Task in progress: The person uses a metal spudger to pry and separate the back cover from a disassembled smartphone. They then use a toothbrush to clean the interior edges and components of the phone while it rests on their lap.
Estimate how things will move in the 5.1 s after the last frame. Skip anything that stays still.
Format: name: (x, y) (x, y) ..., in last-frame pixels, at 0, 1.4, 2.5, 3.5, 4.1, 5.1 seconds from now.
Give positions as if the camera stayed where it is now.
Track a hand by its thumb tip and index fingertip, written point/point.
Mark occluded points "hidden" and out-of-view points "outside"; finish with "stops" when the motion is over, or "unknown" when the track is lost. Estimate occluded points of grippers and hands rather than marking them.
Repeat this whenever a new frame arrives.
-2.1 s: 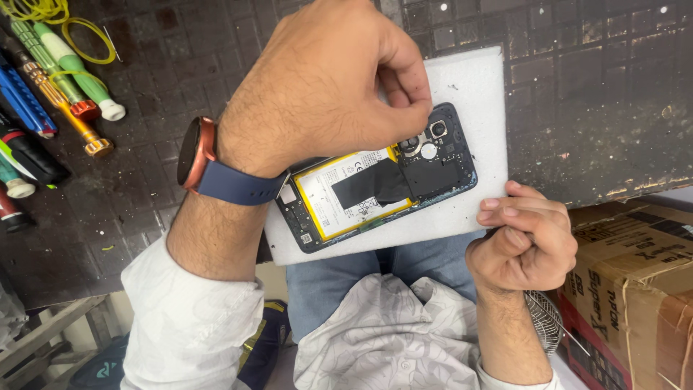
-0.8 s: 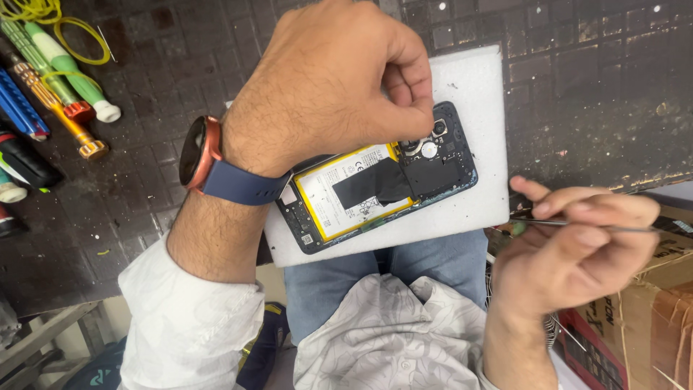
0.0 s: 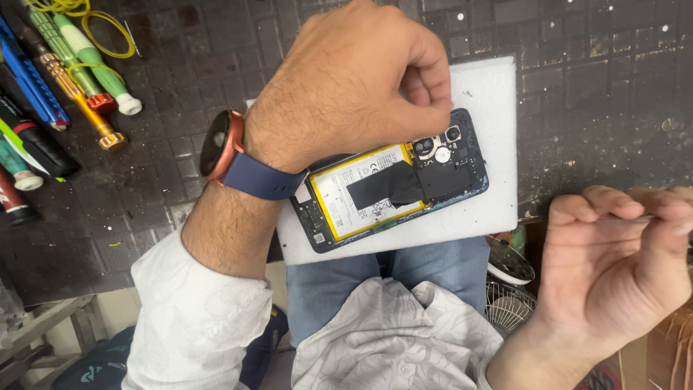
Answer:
metal tweezers (pry tool): (641, 220) (630, 210) (597, 209) (586, 126) (576, 111) (582, 114)
left hand: (446, 105)/(437, 97) (398, 121)/(379, 125) (414, 137)/(385, 112) (432, 208)/(409, 119) (432, 204)/(414, 120) (447, 217)/(463, 123)
right hand: (657, 228)/(636, 226) (601, 204)/(603, 207) (558, 190)/(557, 200) (549, 136)/(540, 142) (526, 149)/(519, 152) (526, 147)/(518, 153)

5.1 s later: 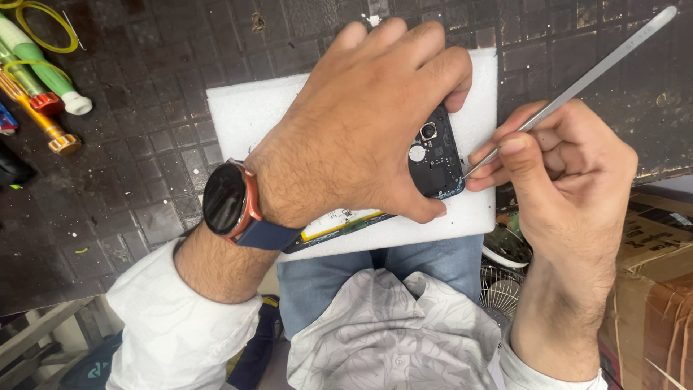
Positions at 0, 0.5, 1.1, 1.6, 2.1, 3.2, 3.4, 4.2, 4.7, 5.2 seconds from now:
metal tweezers (pry tool): (571, 92) (555, 94) (573, 162) (575, 167) (593, 199) (572, 138) (568, 135) (582, 209) (594, 190) (495, 185)
left hand: (432, 207)/(443, 108) (435, 204)/(444, 109) (432, 203)/(443, 108) (433, 207)/(445, 109) (436, 204)/(446, 111) (433, 205)/(440, 110) (437, 205)/(443, 110) (437, 208)/(446, 112) (484, 204)/(459, 186) (474, 196)/(441, 188)
right hand: (512, 130)/(505, 136) (497, 143)/(488, 140) (505, 173)/(497, 171) (499, 178)/(494, 173) (522, 186)/(511, 181) (509, 156)/(503, 155) (506, 155)/(499, 158) (567, 207)/(525, 190) (546, 193)/(541, 186) (494, 181)/(512, 182)

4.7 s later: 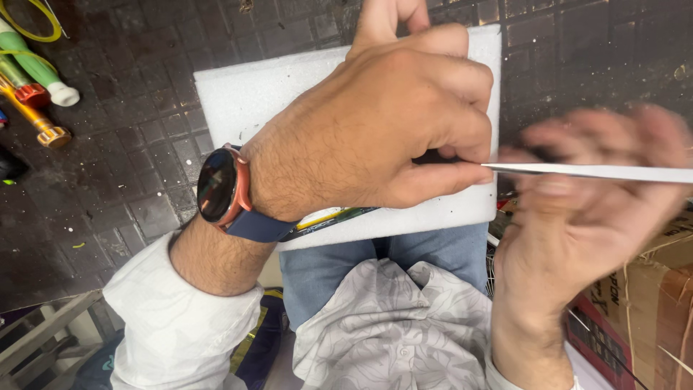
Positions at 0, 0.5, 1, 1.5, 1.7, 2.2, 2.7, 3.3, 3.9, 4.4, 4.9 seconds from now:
metal tweezers (pry tool): (606, 172) (500, 170) (501, 188) (491, 184) (487, 181) (475, 181) (479, 178) (483, 177) (490, 184) (485, 183) (478, 184)
left hand: (489, 189)/(462, 171) (478, 181)/(443, 174) (463, 163)/(453, 116) (440, 175)/(456, 120) (439, 177)/(458, 123) (440, 180)/(449, 132) (444, 178)/(453, 128) stops
right hand: (555, 176)/(549, 170) (500, 166)/(518, 167) (486, 178)/(514, 185) (492, 186)/(513, 185) (485, 181)/(506, 177) (470, 174)/(489, 171) (475, 172)/(496, 163) (477, 176)/(503, 173) (479, 183)/(510, 179) (495, 170)/(506, 184) (495, 172)/(492, 179)

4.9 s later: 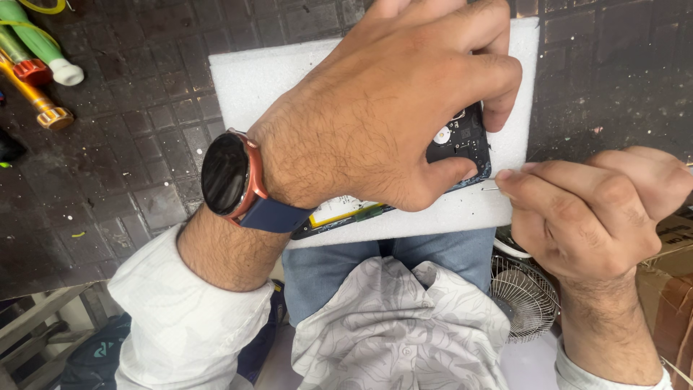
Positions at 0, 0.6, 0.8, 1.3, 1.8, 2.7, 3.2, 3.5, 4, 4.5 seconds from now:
metal tweezers (pry tool): (493, 185) (556, 177) (581, 173) (657, 163) (646, 167) hidden hidden (640, 121) (584, 202) (627, 197)
left hand: (464, 176)/(477, 126) (462, 175)/(477, 126) (460, 171)/(473, 126) (460, 176)/(472, 128) (459, 179)/(474, 130) (462, 176)/(476, 125) (455, 172)/(475, 125) (480, 148)/(545, 80) (502, 206)/(525, 158) (529, 190)/(522, 156)
right hand: (510, 174)/(507, 181) (492, 169)/(491, 183) (495, 167)/(490, 182) (490, 166)/(483, 181) (492, 160)/(485, 178) (587, 182)/(607, 180) (616, 207)/(639, 209) (580, 176)/(605, 178) (487, 171)/(537, 170) (552, 184)/(552, 178)

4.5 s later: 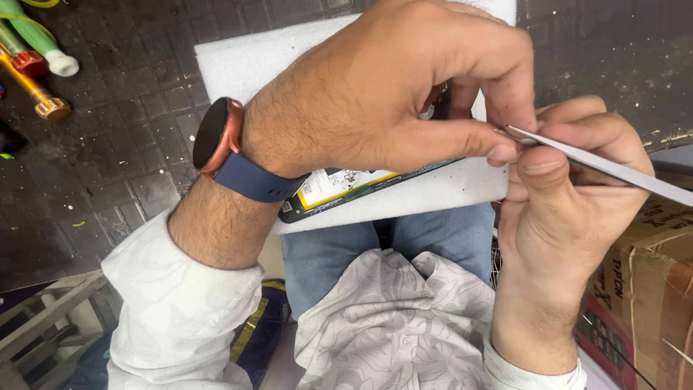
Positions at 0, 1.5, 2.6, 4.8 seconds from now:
metal tweezers (pry tool): (617, 170) (518, 195) (517, 203) hidden
left hand: (516, 163)/(508, 130) (427, 140)/(475, 120) (430, 147)/(472, 122) (447, 113)/(475, 88)
right hand: (541, 160)/(544, 157) (486, 174)/(501, 177) (482, 179)/(497, 181) unknown

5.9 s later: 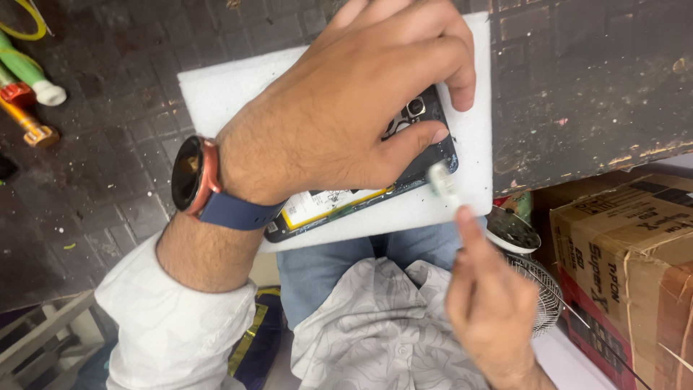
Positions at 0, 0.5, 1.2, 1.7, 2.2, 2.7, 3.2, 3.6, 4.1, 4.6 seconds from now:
white and orange toothbrush: (457, 208) (414, 224) (466, 217) (444, 193) (456, 217) (454, 266) (420, 230) (407, 236) (452, 238) (393, 242)
left hand: (440, 137)/(447, 110) (444, 135)/(452, 109) (446, 135)/(457, 102) (452, 125)/(461, 97) (452, 122)/(461, 93) (427, 62)/(457, 69) (461, 42)/(462, 67) (437, 54)/(468, 63) (435, 55)/(461, 70) (458, 53)/(448, 83)
right hand: (464, 254)/(470, 213) (449, 261)/(448, 217) (462, 256)/(468, 208) (457, 251)/(456, 198) (464, 255)/(474, 206) (436, 227)/(460, 209) (415, 202)/(430, 184) (414, 197)/(423, 184) (423, 177)/(448, 173) (414, 187)/(414, 180)

